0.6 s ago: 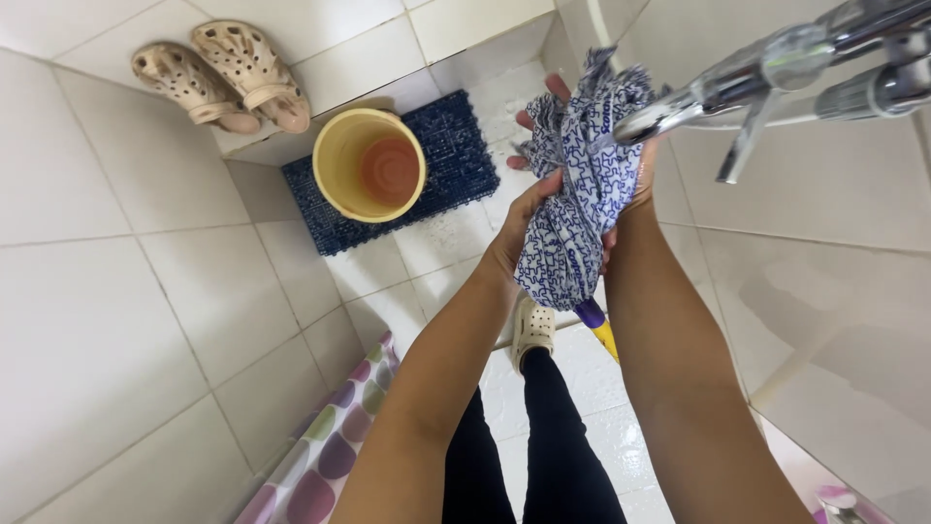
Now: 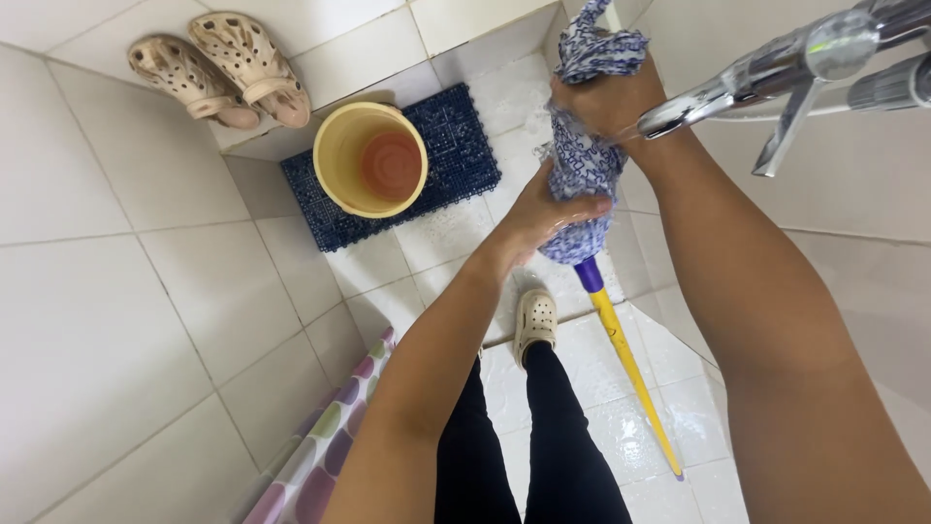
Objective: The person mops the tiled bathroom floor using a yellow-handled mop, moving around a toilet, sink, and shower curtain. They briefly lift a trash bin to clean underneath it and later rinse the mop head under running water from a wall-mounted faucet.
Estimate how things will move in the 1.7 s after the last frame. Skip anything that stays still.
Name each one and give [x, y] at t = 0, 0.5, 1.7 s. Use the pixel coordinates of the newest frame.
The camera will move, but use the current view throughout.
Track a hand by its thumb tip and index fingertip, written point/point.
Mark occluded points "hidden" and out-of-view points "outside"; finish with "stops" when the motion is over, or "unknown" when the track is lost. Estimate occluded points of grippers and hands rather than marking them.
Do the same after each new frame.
left hand: [604, 211]/[590, 161] [612, 198]/[576, 152] [526, 121]/[545, 123]
right hand: [553, 88]/[566, 82] [546, 127]/[583, 49] [545, 132]/[541, 89]

